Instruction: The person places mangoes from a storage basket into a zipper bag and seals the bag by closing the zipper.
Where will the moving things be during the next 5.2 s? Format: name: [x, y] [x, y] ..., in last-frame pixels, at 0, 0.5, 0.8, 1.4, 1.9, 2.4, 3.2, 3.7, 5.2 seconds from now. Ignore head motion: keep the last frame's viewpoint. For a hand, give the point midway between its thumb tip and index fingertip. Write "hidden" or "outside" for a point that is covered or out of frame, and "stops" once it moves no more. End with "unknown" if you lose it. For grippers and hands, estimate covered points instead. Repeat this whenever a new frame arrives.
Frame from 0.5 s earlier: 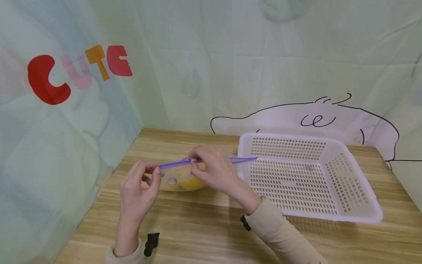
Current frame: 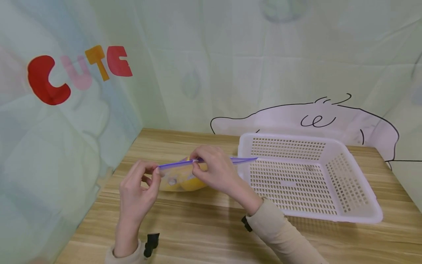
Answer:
right hand: [185, 162] [186, 163] [187, 163] [189, 162] [190, 163] [191, 163] [195, 162] [198, 162] [205, 162]

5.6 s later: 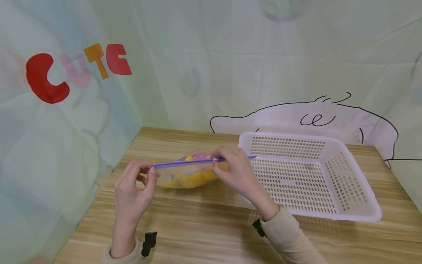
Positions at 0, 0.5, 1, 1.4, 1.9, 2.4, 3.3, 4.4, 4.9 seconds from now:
right hand: [206, 160] [208, 160] [210, 160] [212, 159] [213, 160] [214, 159] [218, 160] [222, 159] [224, 159]

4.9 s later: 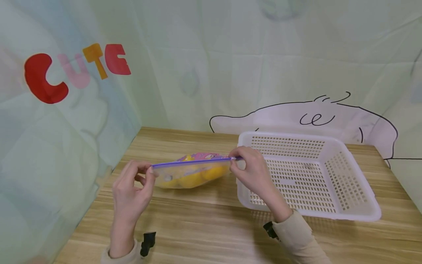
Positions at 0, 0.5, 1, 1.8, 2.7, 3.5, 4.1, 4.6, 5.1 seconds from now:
left hand: [145, 168] [145, 168] [145, 168] [145, 167] [144, 167] [143, 167] [147, 168] [150, 172] [154, 182]
right hand: [223, 158] [225, 159] [226, 158] [231, 157] [235, 157] [239, 157] [238, 157] [228, 161] [218, 172]

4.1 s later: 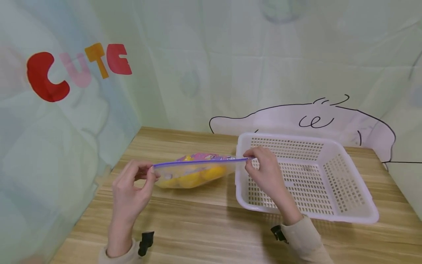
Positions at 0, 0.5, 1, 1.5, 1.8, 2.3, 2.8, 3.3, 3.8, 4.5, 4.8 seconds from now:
printed zipper bag of mangoes: [195, 170] [195, 171] [197, 173] [196, 174] [195, 178] [196, 180] [196, 182] stops
left hand: [147, 167] [149, 172] [153, 181] [157, 194] [161, 205] [165, 211] [163, 188] [163, 174] [167, 169] stops
right hand: [237, 158] [227, 162] [217, 173] [214, 174] [210, 177] [213, 182] [213, 184] [215, 186] [217, 185] [219, 181] [221, 180]

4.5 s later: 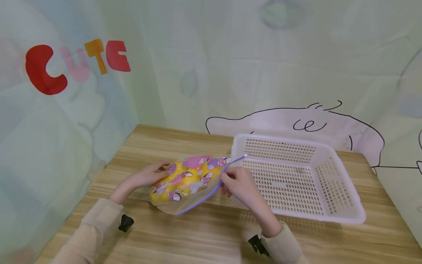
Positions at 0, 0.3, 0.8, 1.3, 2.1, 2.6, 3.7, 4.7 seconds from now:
printed zipper bag of mangoes: [189, 182] [189, 183] [190, 183] [189, 183] [186, 183] [185, 185] [180, 183] [176, 181]
left hand: [164, 168] [164, 170] [161, 177] [159, 179] [153, 182] [150, 186] [146, 194] [137, 196]
right hand: [213, 180] [215, 179] [219, 176] [218, 172] [215, 166] [213, 162] [203, 152] [195, 142]

